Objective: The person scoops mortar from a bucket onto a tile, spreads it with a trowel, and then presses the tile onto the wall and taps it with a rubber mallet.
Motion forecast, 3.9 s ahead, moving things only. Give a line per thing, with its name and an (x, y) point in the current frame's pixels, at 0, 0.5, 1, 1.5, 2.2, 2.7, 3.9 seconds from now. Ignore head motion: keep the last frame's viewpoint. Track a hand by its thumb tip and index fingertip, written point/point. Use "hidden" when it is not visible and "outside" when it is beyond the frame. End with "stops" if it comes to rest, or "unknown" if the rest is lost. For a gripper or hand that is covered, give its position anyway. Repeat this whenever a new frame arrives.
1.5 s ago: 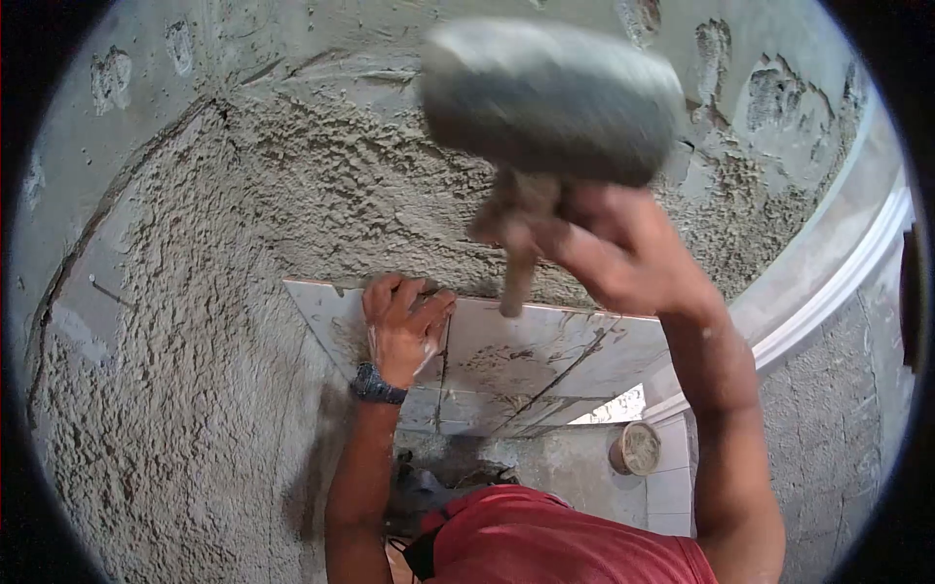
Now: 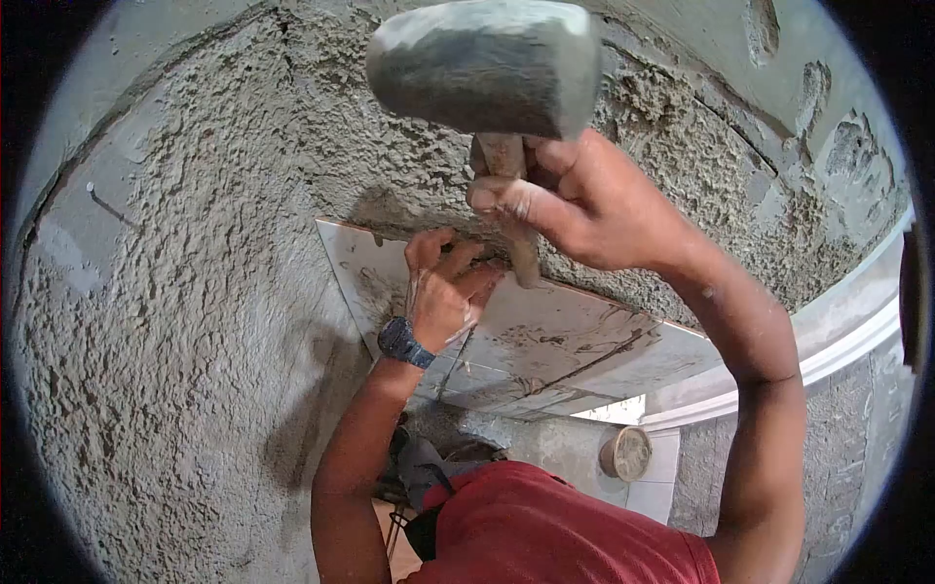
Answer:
rubber mallet with wooden handle: (491, 99) (507, 96) (538, 371) (524, 435) (543, 452) (638, 490) (644, 487)
left hand: (489, 284)/(499, 277) (492, 284)/(499, 272) (462, 283)/(435, 253) (503, 294)/(504, 274) (631, 363)/(641, 338) (686, 359)/(694, 330) (686, 345)/(685, 328)
right hand: (502, 198)/(498, 182) (513, 198)/(510, 182) (566, 397)/(569, 375) (547, 455)/(554, 446) (559, 473)/(562, 466) (644, 504)/(645, 506) (656, 497)/(659, 494)

